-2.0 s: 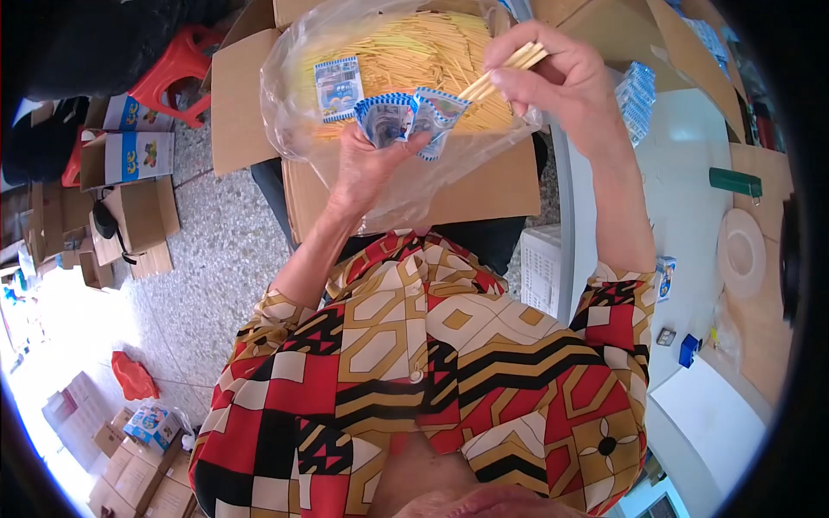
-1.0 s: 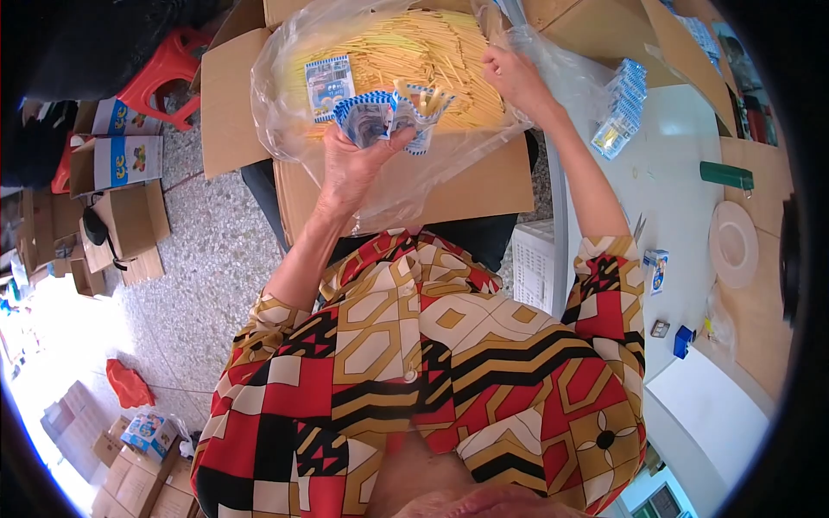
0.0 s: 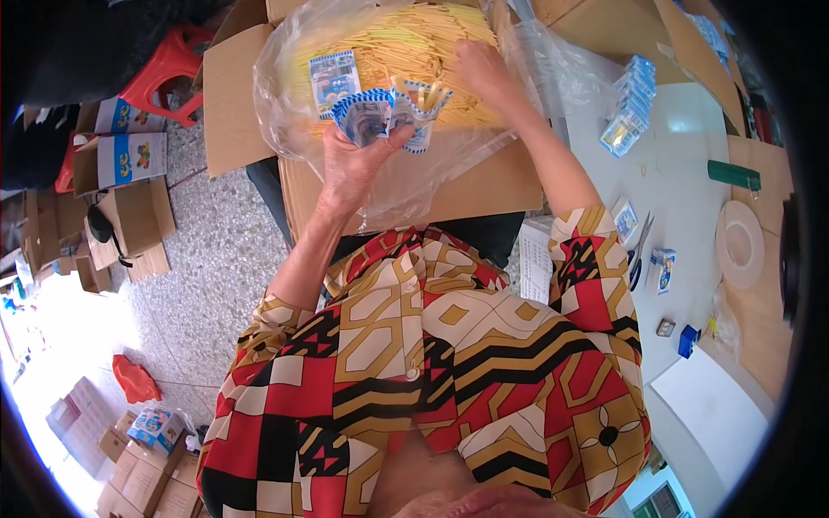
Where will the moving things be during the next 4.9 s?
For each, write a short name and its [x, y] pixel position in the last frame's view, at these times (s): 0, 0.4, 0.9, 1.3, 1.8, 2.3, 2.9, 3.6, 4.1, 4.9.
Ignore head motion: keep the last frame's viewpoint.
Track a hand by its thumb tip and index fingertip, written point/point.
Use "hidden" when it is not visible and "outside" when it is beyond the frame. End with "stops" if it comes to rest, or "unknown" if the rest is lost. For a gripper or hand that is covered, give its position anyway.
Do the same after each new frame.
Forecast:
stack of empty blue-and-white packets: [364, 115] [376, 115] [384, 113] [384, 111] [390, 106] [388, 104] [386, 101] [380, 94] [375, 97] [400, 106]
blue-and-white snack packet: [420, 113] [427, 114] [429, 117] [431, 115] [438, 109] [440, 105] [443, 101] [440, 97] [570, 96] [612, 138]
small bunch of yellow sticks: hidden [488, 22] [458, 52] [451, 57] [447, 61] [447, 73] [446, 85] [439, 76] hidden hidden
left hand: [409, 128]/[402, 104] [414, 128]/[409, 112] [416, 125]/[413, 112] [419, 126]/[415, 107] [427, 120]/[422, 102] unknown
right hand: [456, 61]/[462, 58] [488, 26]/[484, 27] [450, 73]/[448, 65] [442, 77]/[444, 71] [443, 81]/[448, 80] [448, 53]/[435, 47] [464, 48]/[448, 36] [476, 72]/[463, 56] [592, 98]/[588, 87] [623, 116]/[628, 105]

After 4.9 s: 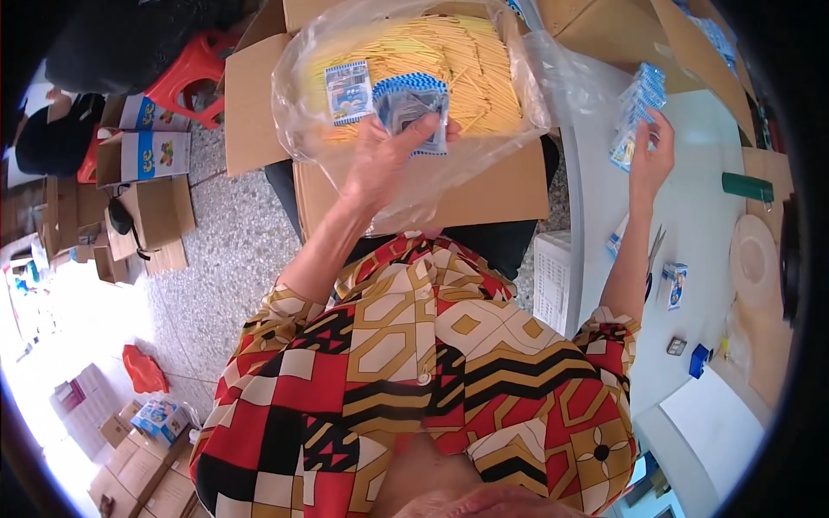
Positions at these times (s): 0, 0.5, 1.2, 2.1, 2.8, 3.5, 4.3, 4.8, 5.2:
stack of empty blue-and-white packets: [411, 109] [401, 117] [410, 128] [382, 133] [381, 141] [374, 136] [390, 134] [395, 134] [399, 137]
blue-and-white snack packet: hidden [429, 130] [449, 130] [434, 126] [439, 131] [428, 130] [445, 132] [450, 132] [457, 131]
bunch of yellow sticks: hidden hidden hidden hidden hidden hidden [515, 60] [487, 93] [472, 81]
left hand: [436, 116]/[440, 110] [429, 128]/[428, 120] [432, 146]/[433, 135] [422, 146]/[414, 128] [421, 151]/[413, 132] [422, 153]/[410, 117] [425, 151]/[422, 131] stops
right hand: [641, 122]/[646, 111] [444, 136]/[450, 111] [471, 126]/[475, 116] [520, 95]/[521, 98] [507, 80]/[504, 76] [507, 86]/[503, 74] [508, 60]/[497, 52] [470, 104]/[462, 92] [456, 109]/[454, 97]

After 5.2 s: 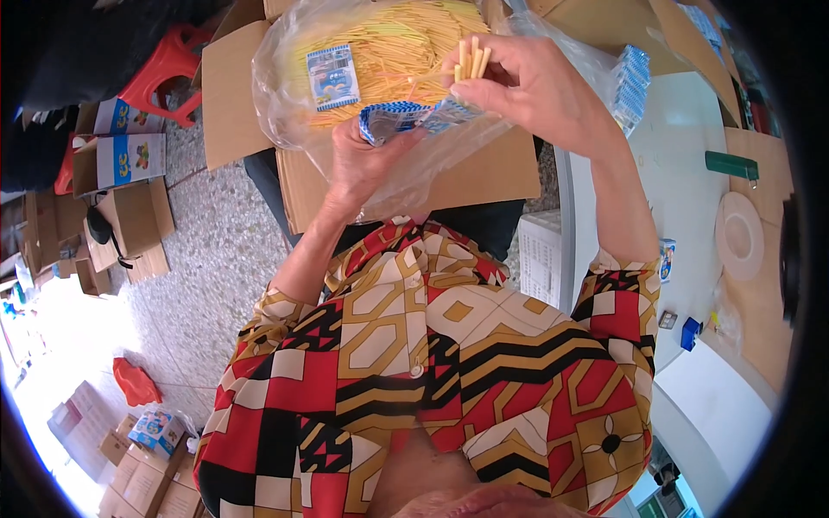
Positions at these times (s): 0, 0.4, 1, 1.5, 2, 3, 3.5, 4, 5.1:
stack of empty blue-and-white packets: [390, 122] [379, 121] [376, 115] [362, 124] [364, 123] [369, 101] [364, 110] [384, 112] [425, 107]
blue-and-white snack packet: [449, 114] [443, 120] [441, 113] [419, 112] [429, 114] [443, 79] [617, 101] [612, 132] [621, 134]
bunch of yellow sticks: [471, 62] [481, 68] [449, 91] [430, 99] [436, 120] [434, 94] [608, 107] [610, 135] hidden
left hand: [418, 132]/[413, 111] [422, 134]/[416, 107] [428, 130]/[416, 102] [416, 138]/[402, 96] [416, 140]/[403, 93] [409, 112]/[401, 90] [381, 105]/[395, 98] [398, 106]/[410, 108] [453, 128]/[454, 114]
right hand: [456, 90]/[451, 78] [465, 93]/[454, 77] [480, 63]/[467, 57] [509, 34]/[503, 27] [518, 46]/[510, 27] [482, 72]/[473, 62] [636, 105]/[630, 94] [626, 129]/[626, 125] [462, 124]/[469, 114]

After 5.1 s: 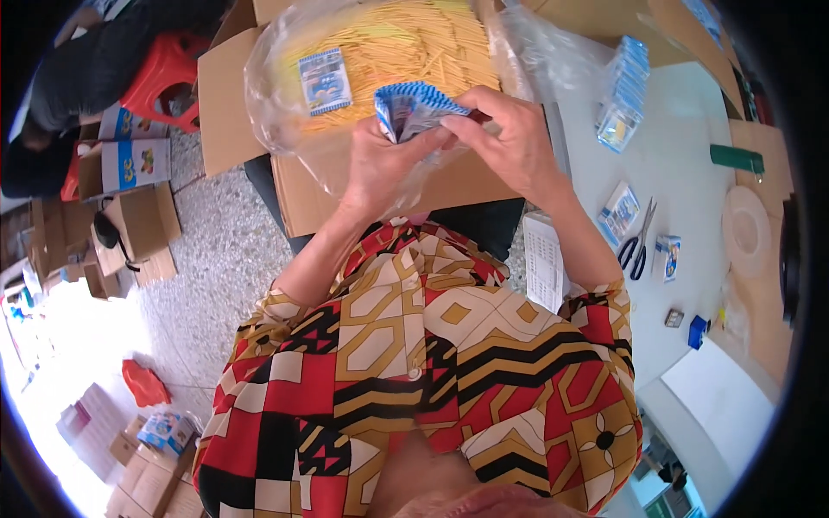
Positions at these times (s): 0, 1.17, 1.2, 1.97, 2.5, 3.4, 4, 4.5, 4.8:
stack of empty blue-and-white packets: [408, 110] [397, 123] [393, 123] [361, 140] [348, 138] [348, 134] [351, 122] [373, 113] [382, 110]
blue-and-white snack packet: [444, 117] [449, 129] [446, 129] [406, 138] [393, 131] [394, 128] [396, 122] [420, 113] [418, 116]
bunch of pale yellow sticks: hidden hidden hidden hidden hidden hidden [453, 90] [483, 71] [461, 97]
left hand: [437, 129]/[438, 116] [428, 143]/[427, 129] [427, 143]/[425, 129] [397, 153]/[394, 142] [382, 148]/[379, 133] [387, 148]/[378, 127] [394, 138]/[386, 121] [410, 131]/[404, 116] [414, 129]/[410, 116]
right hand: [445, 125]/[452, 114] [458, 137]/[466, 123] [457, 137]/[464, 122] [464, 72]/[466, 68] [399, 26]/[396, 24] [386, 26]/[386, 27] [448, 112]/[460, 108] [451, 75]/[443, 60] [441, 108]/[428, 95]

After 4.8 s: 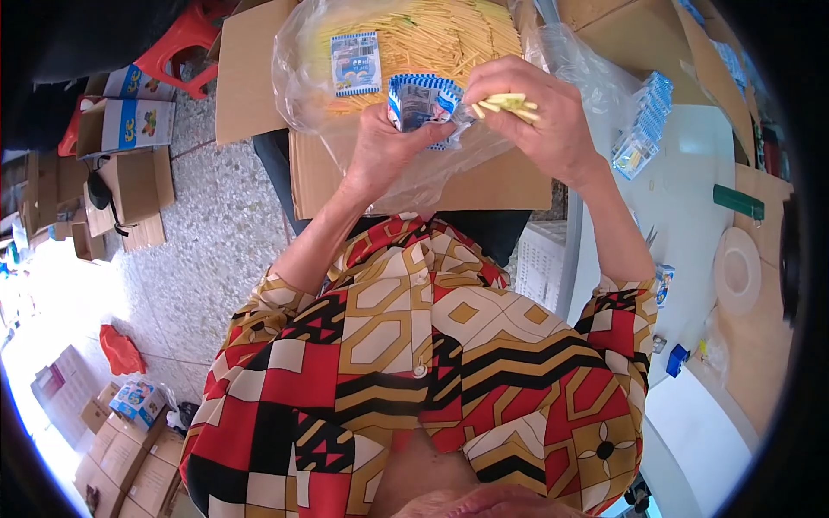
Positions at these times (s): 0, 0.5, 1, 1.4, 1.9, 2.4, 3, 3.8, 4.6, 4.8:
stack of empty blue-and-white packets: [417, 102] [422, 105] [421, 100] [411, 91] [428, 76] [432, 63] [401, 30] [341, 35] [420, 81] [449, 102]
blue-and-white snack packet: [452, 114] [464, 113] [464, 116] [458, 107] [482, 96] [598, 108] [652, 168] [652, 182] [626, 157] [622, 157]
bunch of pale yellow sticks: [506, 105] [514, 76] [492, 78] [465, 87] [472, 107] [595, 111] [649, 170] [647, 185] [625, 159] hidden
left hand: [446, 126]/[444, 113] [450, 129]/[450, 118] [454, 128]/[454, 112] [453, 118]/[449, 92] [449, 90]/[449, 75] [421, 43]/[446, 42] [367, 14]/[380, 5] [323, 20]/[350, 7] [433, 78]/[448, 79] [464, 107]/[475, 107]
right hand: [483, 112]/[475, 97] [490, 99]/[485, 85] [474, 91]/[467, 76] [495, 76]/[460, 63] [508, 104]/[498, 89] [628, 126]/[617, 109] [674, 176]/[672, 168] [666, 188]/[663, 181] [637, 149]/[647, 141] [548, 122]/[550, 105]

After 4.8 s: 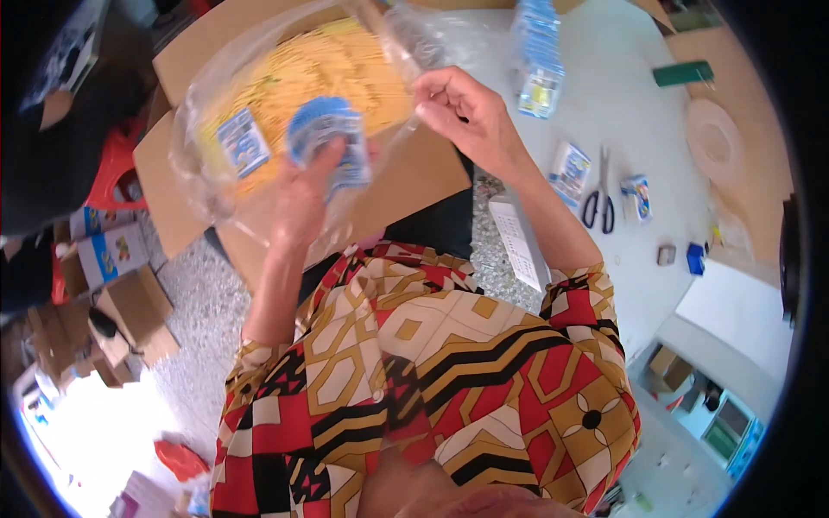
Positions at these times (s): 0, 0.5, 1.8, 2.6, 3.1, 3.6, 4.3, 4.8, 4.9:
stack of empty blue-and-white packets: [326, 140] [315, 144] [299, 165] [326, 178] [316, 171] [300, 173] [297, 168] [278, 175] [278, 176]
blue-and-white snack packet: hidden [346, 159] [334, 172] [355, 174] [347, 173] [336, 166] [328, 170] [326, 150] [325, 151]
left hand: [340, 138]/[353, 130] [342, 155]/[348, 138] [342, 176]/[330, 158] [358, 194]/[351, 175] [344, 184]/[341, 170] [337, 179]/[327, 160] [331, 172]/[325, 161] [317, 171]/[306, 156] [315, 174]/[305, 160]
right hand: [429, 108]/[424, 89] [355, 129]/[356, 117] [351, 165]/[338, 148] [367, 175]/[356, 169] [351, 182]/[341, 176] [334, 167]/[329, 159] [335, 167]/[315, 156] [360, 59]/[350, 47] [363, 46]/[355, 39]

